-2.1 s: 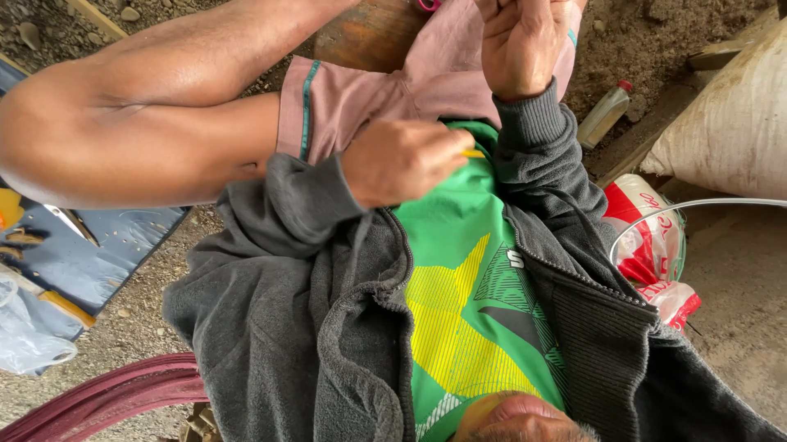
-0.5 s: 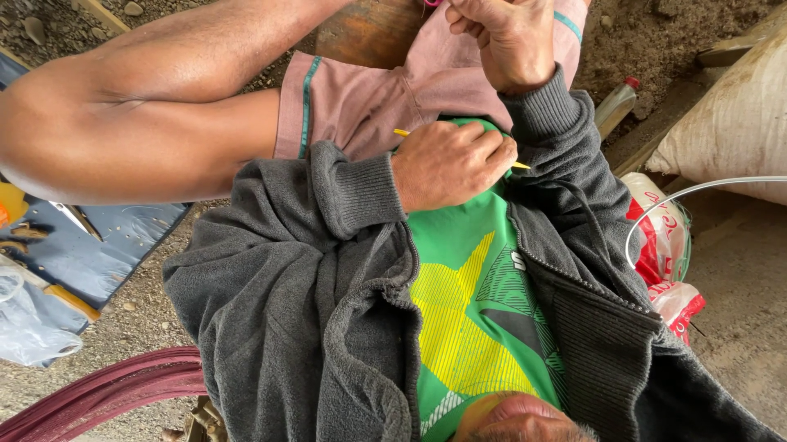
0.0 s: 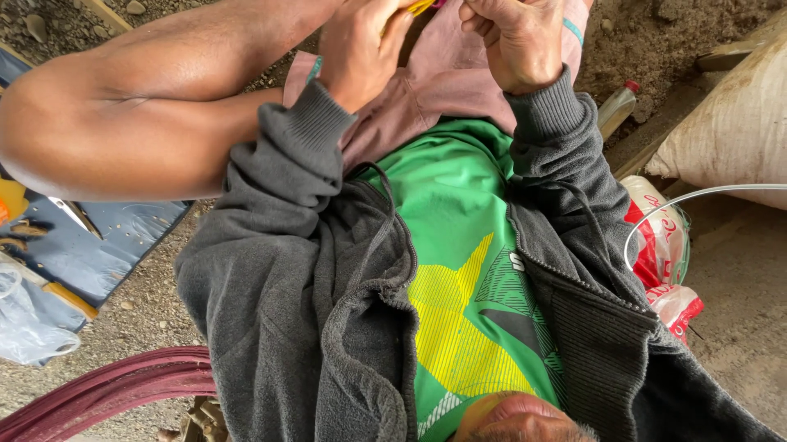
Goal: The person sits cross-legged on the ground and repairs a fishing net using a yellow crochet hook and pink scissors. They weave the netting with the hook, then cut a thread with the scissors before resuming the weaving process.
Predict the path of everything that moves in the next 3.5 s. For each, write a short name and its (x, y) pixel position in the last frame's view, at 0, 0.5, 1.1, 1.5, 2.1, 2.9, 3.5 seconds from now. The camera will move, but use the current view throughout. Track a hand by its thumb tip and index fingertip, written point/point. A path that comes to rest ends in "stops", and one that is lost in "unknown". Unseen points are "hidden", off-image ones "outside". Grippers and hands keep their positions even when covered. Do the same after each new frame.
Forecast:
yellow netting hook: (418, 7) (412, 5) (402, 2) outside (376, 22) (416, 115) (423, 180)
left hand: (411, 13)/(418, 2) outside outside/(446, 8) (384, 1)/(382, 1) (419, 22)/(422, 19) (408, 120)/(418, 111) (425, 167)/(445, 161)
right hand: outside/(471, 11) outside/(471, 5) outside/(478, 8) outside/(452, 12) outside/(463, 12) outside/(465, 1) outside/(489, 12)

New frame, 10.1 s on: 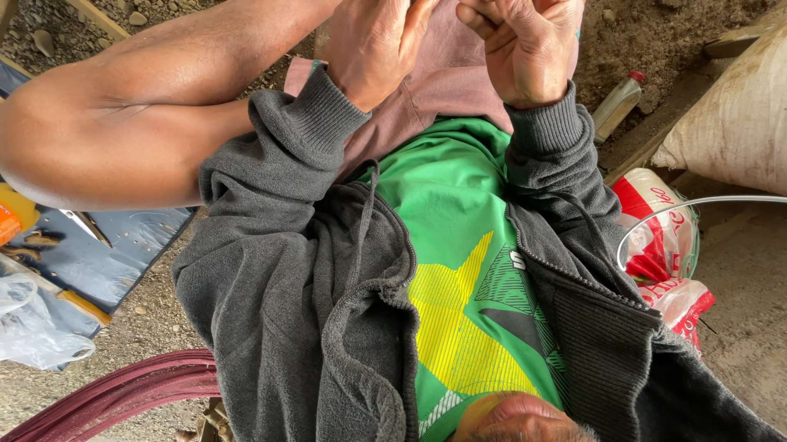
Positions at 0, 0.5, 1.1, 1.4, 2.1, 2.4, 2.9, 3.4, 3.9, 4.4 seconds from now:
yellow netting hook: hidden hidden (493, 109) (537, 199) (651, 228) (633, 225) (632, 260) (630, 251) outside outside
right hand: outside outside outside outside outside (409, 6)/(417, 7) outside/(424, 9) outside/(414, 5) outside outside

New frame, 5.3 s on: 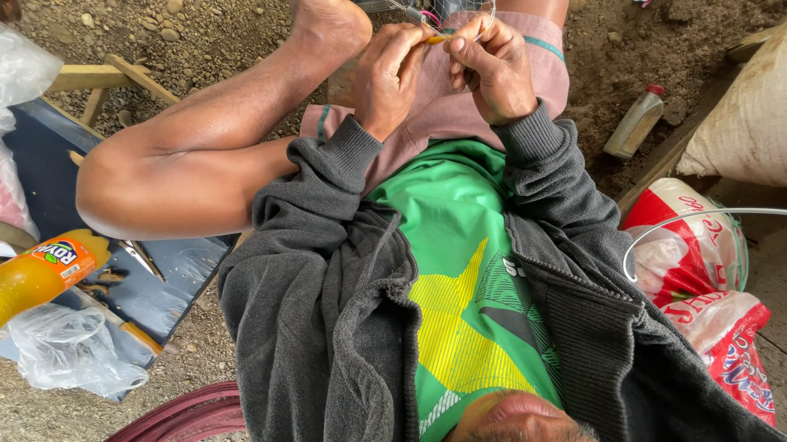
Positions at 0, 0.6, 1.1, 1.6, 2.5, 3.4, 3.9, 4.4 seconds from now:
yellow netting hook: (433, 39) (437, 39) (368, 23) (381, 42) (386, 44) (351, 96) (403, 148) (401, 43)
fishing net: (424, 9) outside outside (430, 5) (423, 9) (426, 7) outside outside
left hand: (422, 41)/(431, 33) (446, 50)/(444, 15) (359, 32)/(370, 10) (398, 36)/(399, 35) (411, 50)/(425, 54) (373, 85)/(370, 66) (410, 125)/(415, 124) (399, 54)/(404, 37)

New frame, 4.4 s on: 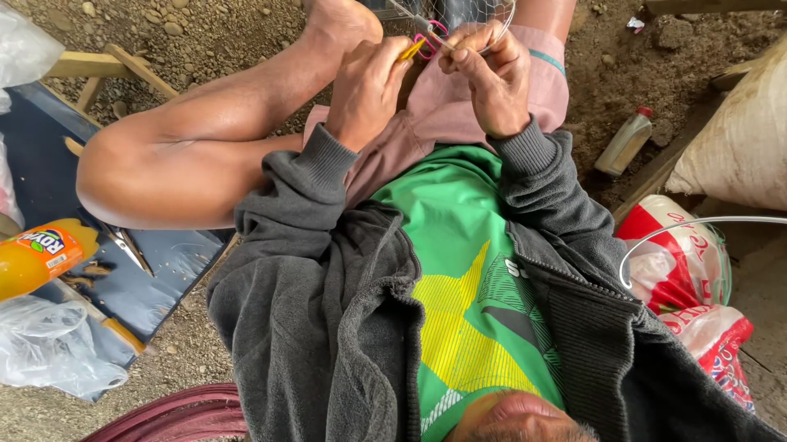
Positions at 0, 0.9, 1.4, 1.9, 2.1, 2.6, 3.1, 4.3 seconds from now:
yellow netting hook: (408, 52) (441, 43) (416, 36) (384, 43) (385, 54) (398, 96) (117, 74) (446, 51)
fishing net: (440, 11) outside outside (435, 0) (432, 4) (433, 4) (435, 6) (436, 9)
left hand: (406, 61)/(412, 45) (438, 59)/(437, 23) (400, 48)/(401, 36) (407, 51)/(424, 47) (414, 69)/(428, 60) (397, 90)/(400, 90) (105, 61)/(105, 44) (447, 65)/(442, 31)
right hand: (457, 48)/(463, 57) (447, 52)/(447, 56) (442, 49)/(449, 55) (453, 53)/(458, 61) (451, 54)/(456, 62) (451, 55)/(461, 66) (452, 56)/(458, 63) (446, 63)/(450, 66)

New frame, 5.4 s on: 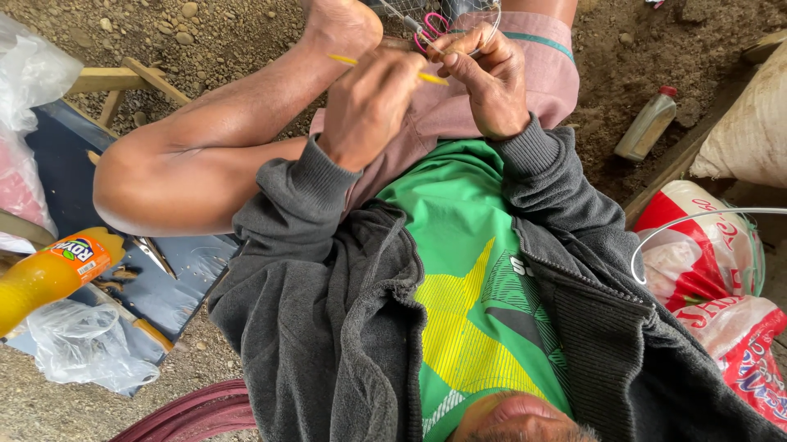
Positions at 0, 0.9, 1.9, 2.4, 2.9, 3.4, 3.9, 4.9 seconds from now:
yellow netting hook: (389, 69) (238, 182) (425, 47) (426, 40) (423, 43) (420, 43) (424, 43) (393, 71)
fishing net: (424, 11) outside outside outside outside outside outside outside
left hand: (414, 73)/(421, 65) (374, 150)/(385, 134) (414, 50)/(413, 42) (413, 44)/(402, 29) (413, 47)/(397, 21) (418, 48)/(396, 20) (425, 49)/(424, 35) (417, 73)/(419, 61)
right hand: (445, 52)/(451, 59) (458, 39)/(466, 51) (441, 52)/(445, 59) (441, 46)/(444, 60) (443, 45)/(445, 57) (443, 48)/(445, 58) (434, 59)/(436, 67) (444, 53)/(449, 57)

